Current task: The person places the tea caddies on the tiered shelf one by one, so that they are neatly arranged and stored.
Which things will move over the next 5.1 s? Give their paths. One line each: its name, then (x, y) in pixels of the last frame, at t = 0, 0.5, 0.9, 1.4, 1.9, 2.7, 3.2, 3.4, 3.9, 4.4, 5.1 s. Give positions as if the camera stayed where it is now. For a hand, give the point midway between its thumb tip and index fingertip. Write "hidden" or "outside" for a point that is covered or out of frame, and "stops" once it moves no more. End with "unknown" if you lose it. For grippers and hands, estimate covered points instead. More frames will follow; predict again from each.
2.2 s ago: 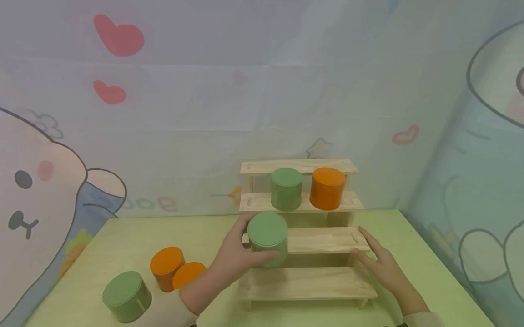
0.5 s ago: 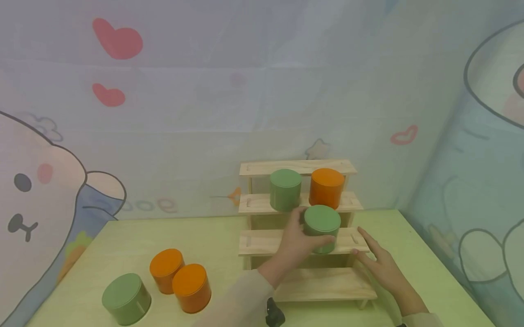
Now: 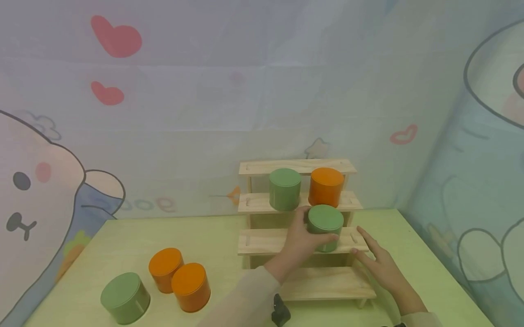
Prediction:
left hand: (320, 217) (322, 218) (323, 219) (321, 218) (311, 222) (284, 228) (260, 233) (245, 237) (216, 248) (195, 256) (189, 266)

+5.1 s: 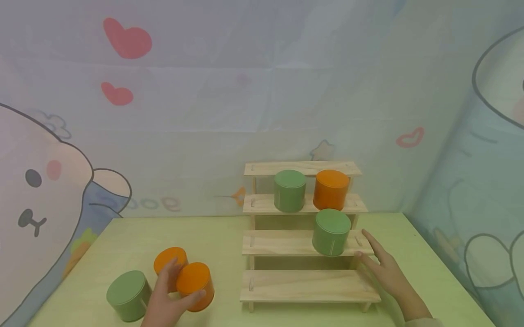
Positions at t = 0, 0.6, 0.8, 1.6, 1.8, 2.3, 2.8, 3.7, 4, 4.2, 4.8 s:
orange tea caddy: (196, 287) (196, 287) (196, 287) (196, 287) (196, 286) (195, 286) (195, 286) (197, 286) (198, 283) (201, 278) (210, 259)
left hand: (193, 266) (193, 266) (194, 267) (195, 270) (196, 271) (197, 274) (198, 273) (199, 270) (201, 268) (202, 265) (211, 249)

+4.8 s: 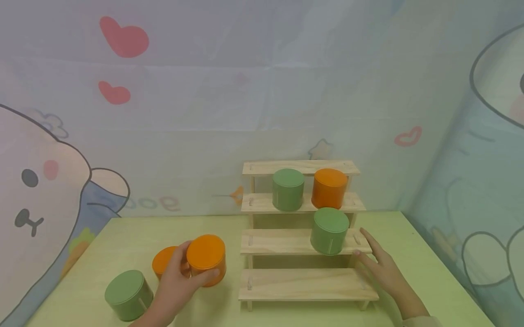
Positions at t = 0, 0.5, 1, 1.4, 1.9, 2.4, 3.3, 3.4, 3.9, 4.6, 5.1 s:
orange tea caddy: (207, 260) (224, 248) (244, 241) (259, 234) (273, 230) (284, 231) (292, 232) stops
left hand: (210, 248) (226, 237) (245, 231) (259, 225) (274, 221) (284, 221) (291, 221) (292, 220) (291, 220) (290, 220) (280, 221)

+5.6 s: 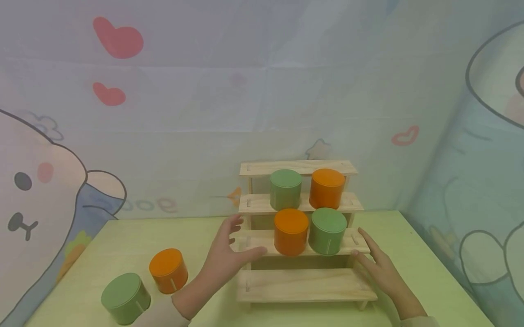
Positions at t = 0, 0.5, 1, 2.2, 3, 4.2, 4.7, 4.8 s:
left hand: (252, 224) (215, 223) (175, 233) (117, 266) (121, 273) (129, 279) stops

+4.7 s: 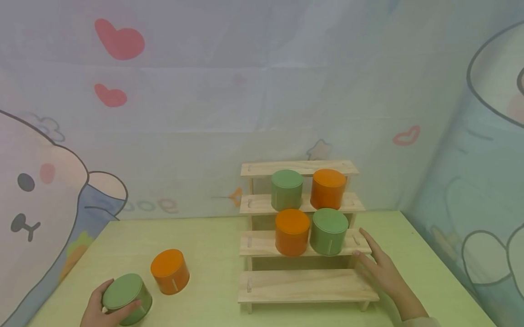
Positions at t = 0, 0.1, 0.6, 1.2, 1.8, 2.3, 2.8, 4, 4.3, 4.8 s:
green tea caddy: (127, 299) (126, 299) (121, 292) (127, 286) (143, 281) (166, 276) (196, 274) (247, 274) (255, 275) (271, 275)
left hand: (131, 281) (131, 281) (125, 273) (130, 266) (147, 264) (170, 260) (200, 259) (248, 262) (256, 262) (272, 263)

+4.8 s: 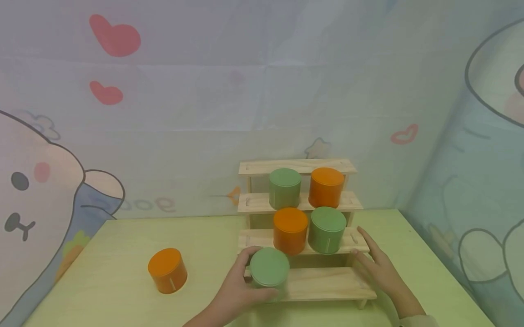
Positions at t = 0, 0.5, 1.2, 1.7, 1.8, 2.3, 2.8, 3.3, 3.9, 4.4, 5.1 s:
green tea caddy: (269, 274) (293, 280) (317, 279) (330, 280) (331, 279) stops
left hand: (270, 263) (292, 266) (313, 267) (327, 268) (327, 267) (327, 265) (329, 264) (329, 264) (317, 267) (285, 269) (227, 258)

